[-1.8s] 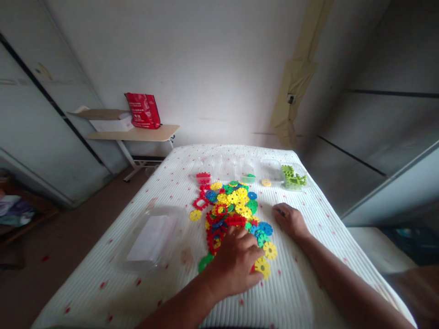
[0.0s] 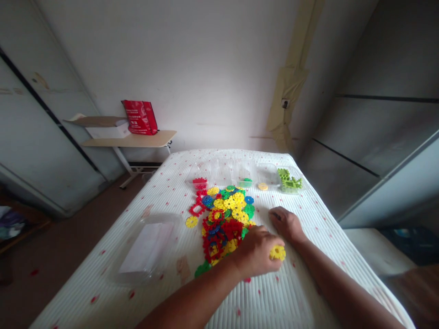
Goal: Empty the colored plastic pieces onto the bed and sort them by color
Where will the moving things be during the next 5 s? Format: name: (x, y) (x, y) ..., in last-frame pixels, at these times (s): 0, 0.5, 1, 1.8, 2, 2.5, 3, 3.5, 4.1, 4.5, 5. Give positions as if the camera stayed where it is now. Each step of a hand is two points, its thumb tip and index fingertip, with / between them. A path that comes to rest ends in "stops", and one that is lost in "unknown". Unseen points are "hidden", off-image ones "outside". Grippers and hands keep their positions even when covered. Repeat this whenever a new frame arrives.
yellow snowflake disc: (277, 253) (265, 174) (266, 181) stops
green snowflake disc: (249, 211) (249, 211) (249, 211) (249, 211) (249, 211) (249, 211) (249, 211) (249, 212) (265, 213) (258, 204) (253, 209)
left hand: (278, 258)/(280, 247) (269, 172)/(266, 167) (238, 184)/(240, 181) (204, 212)/(210, 207) stops
right hand: (273, 215)/(270, 217) (274, 214)/(270, 216) (273, 214)/(270, 216) (272, 215)/(269, 217) (272, 215)/(269, 217) (272, 215)/(269, 216) (261, 219)/(254, 211) (254, 218)/(240, 210) (267, 218)/(260, 209) (259, 210)/(254, 200) (257, 215)/(249, 205)

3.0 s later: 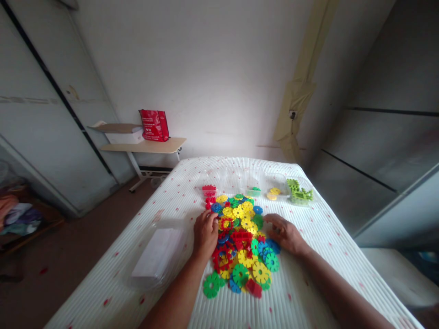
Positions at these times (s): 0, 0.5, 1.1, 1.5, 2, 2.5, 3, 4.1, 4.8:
green snowflake disc: (258, 222) (259, 223) (275, 224) (267, 215) (262, 219) (265, 220) (254, 188) stops
yellow snowflake disc: hidden hidden hidden hidden hidden (247, 207) (247, 207) (248, 206) (271, 191)
right hand: (271, 231)/(263, 221) (264, 229)/(249, 220) (277, 230)/(269, 220) (269, 221)/(263, 210) (266, 226)/(258, 215) (266, 223)/(263, 215) (258, 186)/(255, 175) (255, 210)/(243, 200) (272, 196)/(267, 188)

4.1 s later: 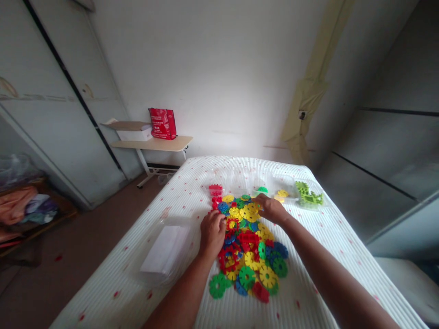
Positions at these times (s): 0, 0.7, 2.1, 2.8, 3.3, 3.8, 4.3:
yellow snowflake disc: (255, 207) (279, 193) (283, 193) stops
blue snowflake disc: (265, 211) (265, 211) (265, 211) (265, 219) (273, 206) (273, 211) (280, 211)
left hand: (221, 221)/(225, 218) (222, 222)/(225, 218) (233, 230)/(241, 229) (229, 225)/(235, 225) stops
right hand: (262, 211)/(250, 201) (281, 198)/(275, 189) (274, 220)/(266, 221) (270, 224)/(259, 217) (273, 209)/(271, 203) (272, 214)/(274, 209) (281, 215)/(279, 210)

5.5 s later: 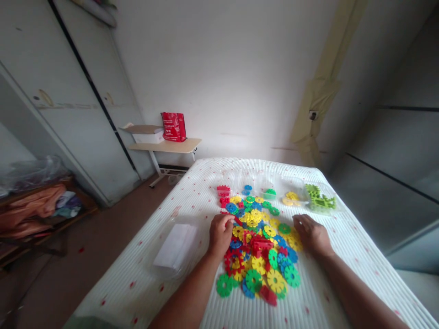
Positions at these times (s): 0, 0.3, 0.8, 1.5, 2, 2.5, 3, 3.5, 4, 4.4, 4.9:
yellow snowflake disc: (235, 199) (235, 199) (238, 199) hidden hidden hidden (276, 185) (287, 188) stops
green snowflake disc: (284, 228) (284, 228) (284, 228) (284, 228) (284, 228) (284, 228) (284, 228) (284, 228) (284, 228) (284, 228) (284, 218)
left hand: (229, 221)/(235, 219) (228, 219)/(233, 217) (234, 203)/(239, 201) (236, 204)/(241, 198) (237, 204)/(240, 199) (238, 202)/(240, 200) (275, 189)/(275, 188) (273, 194)/(274, 192) (229, 228)/(235, 225) stops
right hand: (296, 220)/(292, 220) (299, 217)/(295, 217) (297, 219)/(293, 219) (297, 219)/(293, 219) (297, 220)/(292, 220) (297, 220)/(292, 219) (298, 220)/(292, 220) (299, 220)/(294, 219) (298, 220)/(293, 219) (282, 233)/(281, 222) (282, 219)/(283, 217)

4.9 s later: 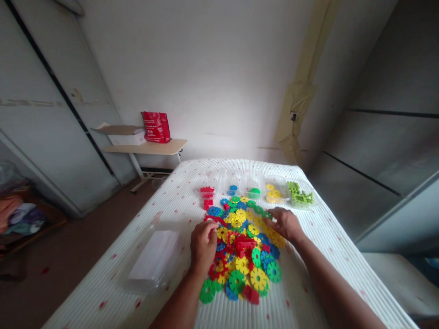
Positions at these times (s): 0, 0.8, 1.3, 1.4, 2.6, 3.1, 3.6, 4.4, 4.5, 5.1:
green snowflake disc: (267, 216) (255, 191) (255, 191) (255, 191) hidden hidden hidden hidden hidden hidden
green snowflake disc: (258, 209) (259, 208) (252, 202) (252, 202) (252, 190) stops
left hand: (212, 230)/(218, 228) (212, 231)/(218, 228) (212, 231)/(218, 229) (212, 230)/(218, 229) (211, 230)/(217, 229) (209, 228)/(215, 223) (214, 213)/(217, 206) (217, 216)/(218, 209) stops
right hand: (265, 217)/(267, 215) (258, 211)/(262, 208) (251, 207)/(250, 203) (250, 208)/(250, 203) (253, 183)/(255, 174) (281, 213)/(279, 216) stops

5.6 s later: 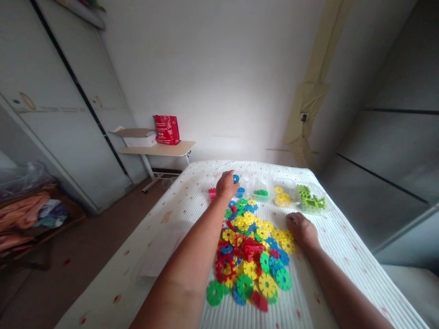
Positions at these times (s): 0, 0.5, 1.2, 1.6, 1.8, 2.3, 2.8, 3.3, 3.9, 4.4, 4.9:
yellow snowflake disc: (252, 202) (252, 202) (250, 203) (264, 209) (263, 209) (263, 209) (262, 207) (268, 211) (261, 211) (278, 197) (279, 193)
left hand: (237, 184)/(235, 173) (226, 218)/(230, 214) (222, 229)/(229, 225) stops
right hand: (290, 220)/(286, 221) (287, 219)/(282, 216) (251, 211)/(242, 206) (278, 224)/(263, 219) (280, 219)/(270, 217) (280, 227)/(267, 222) (264, 212)/(262, 206) (267, 213)/(267, 206) (258, 215)/(257, 209) (275, 198)/(274, 190) (257, 216)/(251, 209)

